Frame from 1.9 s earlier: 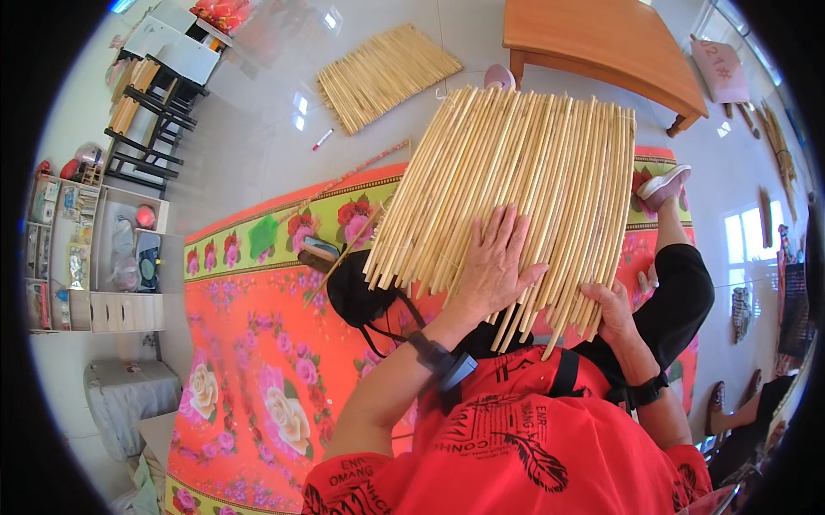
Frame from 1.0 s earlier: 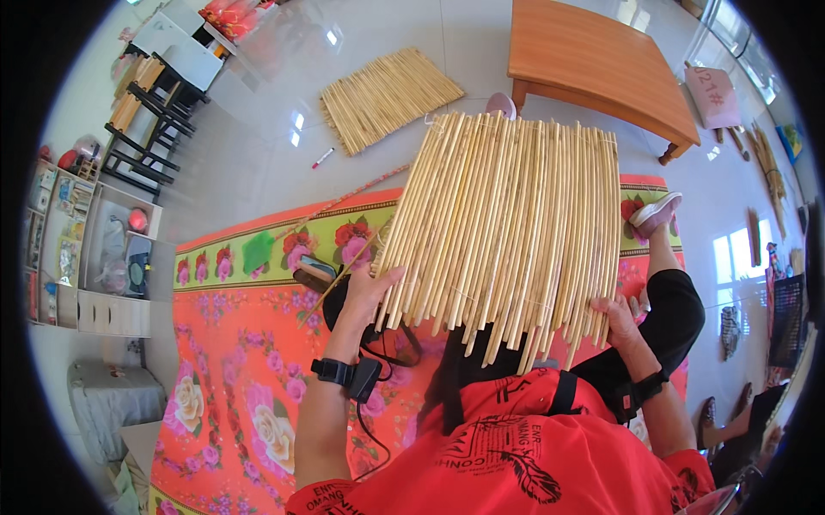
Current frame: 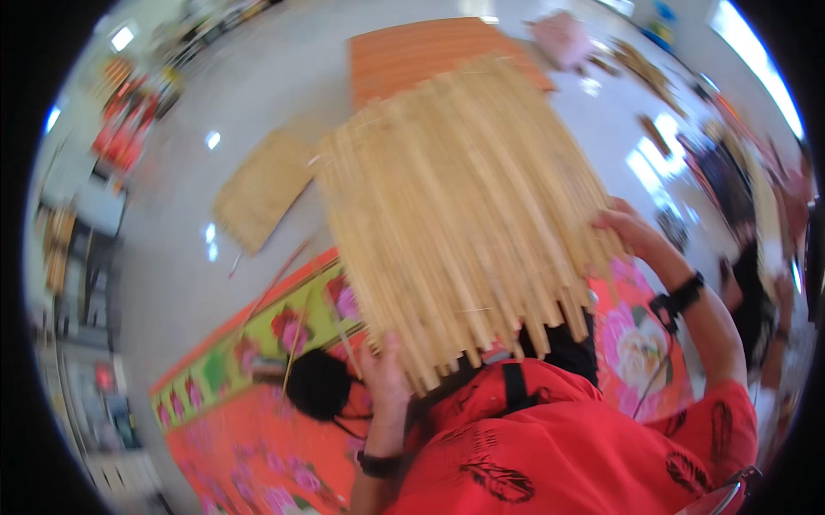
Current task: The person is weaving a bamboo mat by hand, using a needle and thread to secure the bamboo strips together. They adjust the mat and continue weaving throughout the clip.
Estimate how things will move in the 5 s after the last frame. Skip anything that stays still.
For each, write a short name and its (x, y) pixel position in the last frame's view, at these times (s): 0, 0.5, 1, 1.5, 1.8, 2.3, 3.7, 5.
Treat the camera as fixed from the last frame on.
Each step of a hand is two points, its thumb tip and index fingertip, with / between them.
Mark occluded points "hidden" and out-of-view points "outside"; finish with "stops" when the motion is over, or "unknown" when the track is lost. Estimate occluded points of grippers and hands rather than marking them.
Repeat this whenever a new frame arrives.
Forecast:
large woven bamboo mat: (462, 212) (475, 229) (487, 218) (512, 218) (501, 213) (491, 222) (459, 224) (450, 219)
left hand: (389, 335)/(379, 325) (340, 334)/(344, 324) (333, 310)/(340, 302) (355, 290)/(363, 282) (348, 294)/(354, 287) (345, 299)/(349, 296) (357, 302)/(357, 290) (372, 315)/(345, 293)
right hand: (592, 224)/(579, 213) (572, 270)/(562, 264) (588, 264)/(573, 274) (608, 207)/(585, 220) (588, 208)/(576, 217) (543, 339)/(525, 286) (446, 351)/(407, 311) (401, 354)/(370, 308)

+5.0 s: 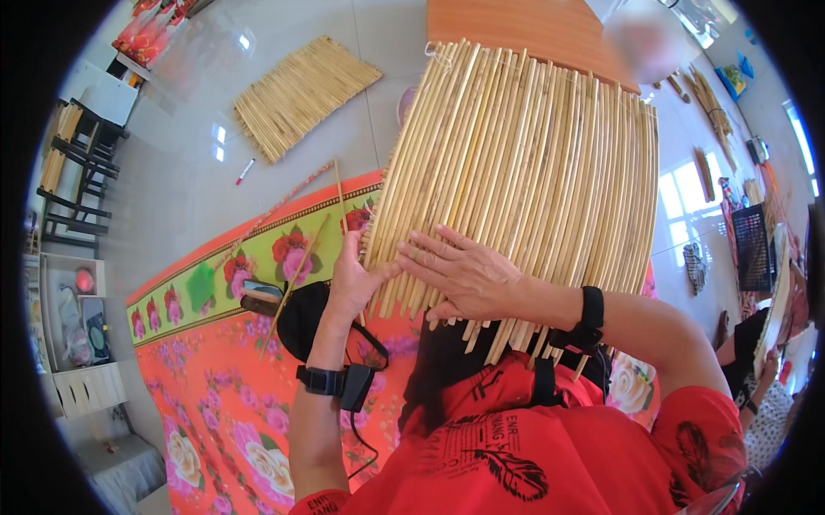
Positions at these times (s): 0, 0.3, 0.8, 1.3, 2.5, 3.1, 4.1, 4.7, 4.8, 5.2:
large woven bamboo mat: (520, 187) (519, 188) (519, 190) (519, 193) (558, 205) (559, 199) (540, 197) (542, 207) (539, 214) (547, 226)
left hand: (401, 264)/(373, 231) (390, 263)/(382, 239) (372, 275)/(367, 257) (391, 267)/(368, 249) (534, 315)/(547, 257) (558, 306)/(579, 258) (465, 266)/(481, 201) (446, 285)/(464, 219) (449, 277)/(463, 216) (503, 335)/(516, 271)
right hand: (428, 318)/(405, 259) (427, 318)/(404, 257) (426, 317)/(404, 256) (424, 311)/(405, 259) (606, 268)/(604, 254) (610, 258)/(602, 253) (549, 308)/(532, 287) (578, 290)/(566, 277) (564, 310)/(550, 296) (561, 390)/(539, 368)

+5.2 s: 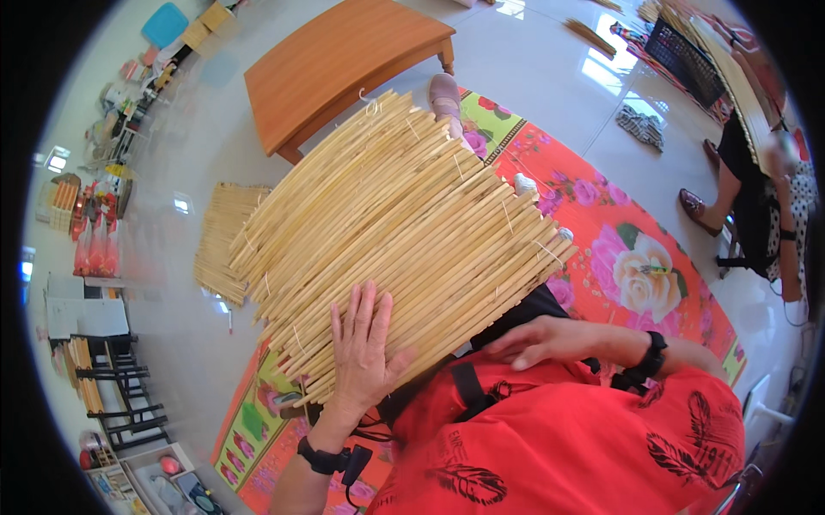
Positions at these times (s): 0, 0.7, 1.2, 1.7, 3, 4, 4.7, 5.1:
large woven bamboo mat: (393, 238) (370, 236) (366, 235) (364, 234) (357, 241) (372, 232) (366, 224) (346, 241)
left hand: (414, 349)/(385, 295) (413, 346)/(383, 297) (386, 318)/(345, 278) (366, 293)/(321, 260) (239, 216)/(242, 219) (230, 182)/(226, 213) (445, 362)/(404, 314) (323, 349)/(312, 336)
right hand: (513, 363)/(489, 350) (530, 220)/(524, 216) (533, 226)/(526, 222) (543, 225)/(537, 221) (556, 222)/(550, 215) (545, 230)/(540, 227) (489, 289)/(487, 283) (394, 360)/(392, 353)

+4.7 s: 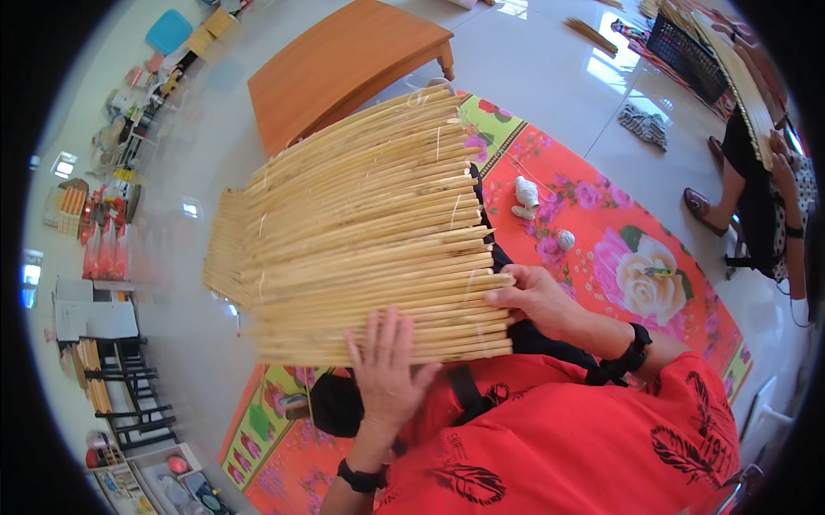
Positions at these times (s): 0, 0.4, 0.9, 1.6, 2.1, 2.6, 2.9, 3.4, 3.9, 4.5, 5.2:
large woven bamboo mat: (367, 232) (349, 247) (356, 239) (380, 240) (384, 223) (382, 221) (380, 216) (377, 214) (376, 216) (390, 225) (402, 226)
left hand: (444, 365)/(404, 318) (327, 351)/(318, 338) (330, 358)/(320, 338) (298, 342)/(297, 319) (301, 330)/(300, 305) (300, 327)/(300, 303) (304, 322)/(282, 297) (450, 359)/(408, 301) (404, 333)/(397, 304) (390, 328)/(389, 297) (430, 333)/(416, 307)
right hand: (488, 295)/(486, 289) (394, 363)/(393, 356) (466, 357)/(456, 342) (527, 238)/(515, 232) (521, 248)/(516, 240) (505, 234)/(495, 218) (501, 240)/(491, 222) (498, 240)/(488, 225) (496, 243)/(486, 225) (483, 232)/(470, 220) (448, 233)/(449, 228)

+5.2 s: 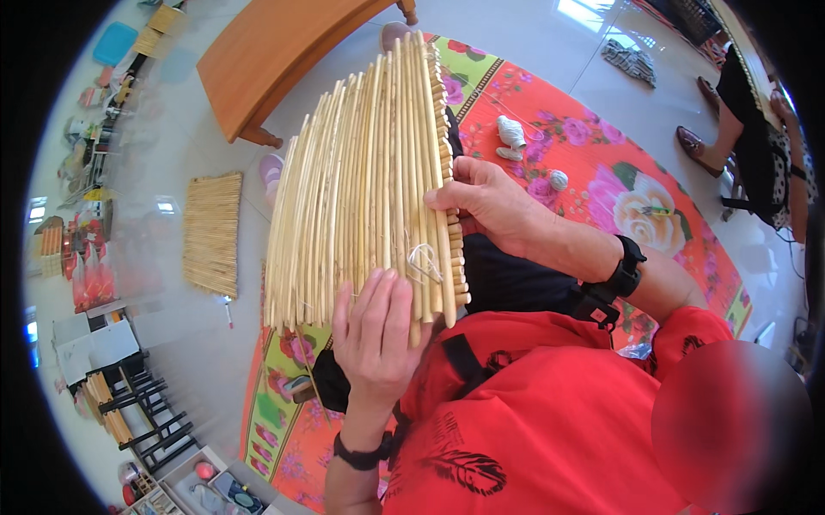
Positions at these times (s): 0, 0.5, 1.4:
large woven bamboo mat: (367, 193) (253, 155) (199, 147)
left hand: (418, 311)/(398, 286) (179, 213)/(165, 198) (90, 189)/(91, 183)
right hand: (423, 194)/(424, 187) (370, 200)/(369, 208) (387, 260)/(383, 257)

